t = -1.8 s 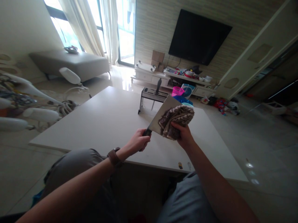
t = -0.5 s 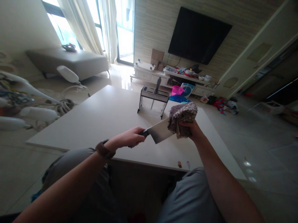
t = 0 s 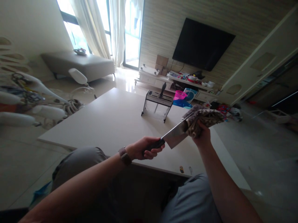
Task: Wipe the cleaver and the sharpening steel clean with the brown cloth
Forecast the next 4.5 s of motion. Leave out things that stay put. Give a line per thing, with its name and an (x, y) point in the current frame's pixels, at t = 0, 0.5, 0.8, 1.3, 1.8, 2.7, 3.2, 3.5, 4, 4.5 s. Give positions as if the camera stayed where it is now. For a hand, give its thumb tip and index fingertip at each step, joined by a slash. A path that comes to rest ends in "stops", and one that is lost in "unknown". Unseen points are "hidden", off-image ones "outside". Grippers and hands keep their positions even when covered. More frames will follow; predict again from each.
steel cleaver with black handle: (175, 136) (155, 113) (160, 112) (166, 118) (163, 120) (169, 114) (166, 115) (168, 113) (168, 113) (163, 122)
folded brown cloth: (201, 120) (183, 124) (171, 127) (170, 129) (177, 124) (169, 128) (171, 127) (168, 129) (168, 129) (177, 124)
left hand: (160, 139)/(162, 148) (158, 130)/(153, 132) (160, 135)/(156, 135) (165, 146)/(161, 149) (164, 144)/(159, 148) (160, 148)/(159, 149) (160, 144)/(157, 145) (159, 148)/(158, 148) (160, 149)/(159, 149) (163, 149)/(158, 149)

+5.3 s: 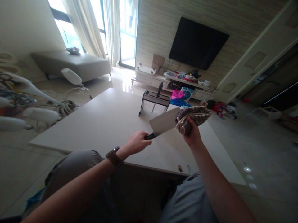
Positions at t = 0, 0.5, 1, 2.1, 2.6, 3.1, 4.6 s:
steel cleaver with black handle: (163, 124) (140, 106) (140, 111) (155, 112) (183, 102) (157, 113) (171, 110)
folded brown cloth: (191, 118) (179, 121) (159, 133) (160, 132) (155, 137) (142, 123) (145, 120)
left hand: (150, 142)/(147, 144) (151, 125)/(148, 130) (153, 128)/(152, 129) (154, 137)/(155, 140) (152, 132)/(150, 129) (140, 118)/(146, 117) (137, 117)/(143, 115)
right hand: (187, 118)/(185, 115) (183, 124)/(180, 120) (167, 131)/(164, 133) (149, 134)/(151, 138) (178, 121)/(179, 124) (167, 127)/(166, 130) (176, 123)/(175, 126)

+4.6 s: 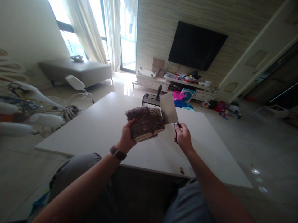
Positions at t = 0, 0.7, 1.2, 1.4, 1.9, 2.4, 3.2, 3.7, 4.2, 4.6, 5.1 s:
steel cleaver with black handle: (170, 111) (159, 115) (155, 116) (156, 115) (148, 121) (150, 122) (150, 124) (153, 127) (157, 130) (156, 138) (155, 132)
folded brown cloth: (145, 123) (142, 120) (138, 121) (136, 122) (132, 123) (138, 123) (138, 122) (133, 115) (139, 118) (140, 129) (139, 120)
left hand: (137, 120)/(143, 118) (129, 115)/(140, 114) unknown
right hand: (175, 124)/(175, 127) (166, 128)/(165, 132) (163, 130)/(162, 134) (165, 129)/(163, 133) (157, 134)/(157, 138) (158, 134)/(159, 138) (157, 136)/(159, 139) (167, 135)/(168, 139) (171, 132)/(172, 137) (166, 139)/(169, 142) (166, 138)/(169, 141)

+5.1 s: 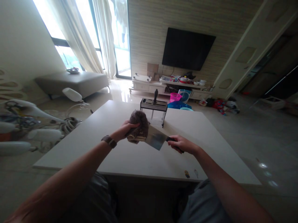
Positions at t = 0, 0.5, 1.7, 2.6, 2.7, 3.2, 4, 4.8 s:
steel cleaver with black handle: (155, 138) (158, 142) (155, 139) (157, 134) (157, 134) (155, 122) (149, 128) (152, 127)
folded brown cloth: (138, 126) (142, 132) (139, 125) (140, 127) (140, 126) (141, 121) (132, 116) (137, 118)
left hand: (141, 125)/(140, 124) (146, 131)/(145, 129) (141, 123)/(141, 122) (142, 126)/(142, 124) (142, 124)/(141, 122) (142, 118)/(145, 118) (133, 113)/(136, 111) (139, 115)/(140, 113)
right hand: (167, 142)/(171, 145) (170, 145)/(174, 147) (166, 144)/(169, 146) (168, 140)/(171, 143) (168, 140)/(171, 142) (164, 135)/(166, 139) (158, 141)/(161, 145) (159, 139)/(162, 144)

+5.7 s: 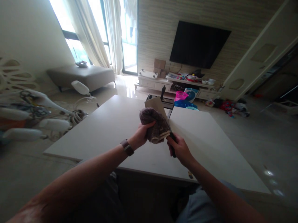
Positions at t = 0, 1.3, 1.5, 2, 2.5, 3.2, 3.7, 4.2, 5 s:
steel cleaver with black handle: (161, 116) (151, 128) (151, 134) (155, 131) (159, 121) (161, 116) (160, 117) (162, 115) (163, 116)
folded brown cloth: (155, 125) (135, 111) (131, 117) (136, 116) (151, 122) (151, 121) (150, 120) (157, 127) (152, 121)
left hand: (156, 121)/(155, 119) (135, 110)/(137, 108) (132, 118)/(135, 111) (137, 114)/(138, 112) (152, 120)/(153, 118) (151, 119)/(154, 117) (151, 117)/(152, 114) (157, 125)/(158, 121) (154, 120)/(156, 119)
right hand: (166, 137)/(168, 140) (163, 141)/(167, 146) (164, 145)/(169, 149) (166, 142)/(170, 146) (162, 140)/(165, 144) (168, 136)/(168, 140) (165, 137)/(166, 140) (168, 136)/(168, 140) (170, 134)/(169, 138)

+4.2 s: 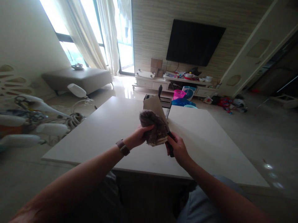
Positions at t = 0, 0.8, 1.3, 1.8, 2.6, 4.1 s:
steel cleaver with black handle: (158, 115) (160, 115) (158, 113) (172, 106) (156, 123) (157, 119)
folded brown cloth: (154, 127) (149, 122) (151, 122) (141, 116) (137, 111) (148, 120)
left hand: (154, 125)/(156, 121) (151, 121)/(153, 119) (153, 122)/(153, 117) (133, 118)/(140, 113) (137, 110)/(139, 105) (148, 118)/(149, 114)
right hand: (165, 135)/(166, 140) (167, 133)/(167, 138) (168, 132)/(167, 136) (175, 130)/(178, 129) (161, 145)/(162, 142) (159, 143)/(160, 142)

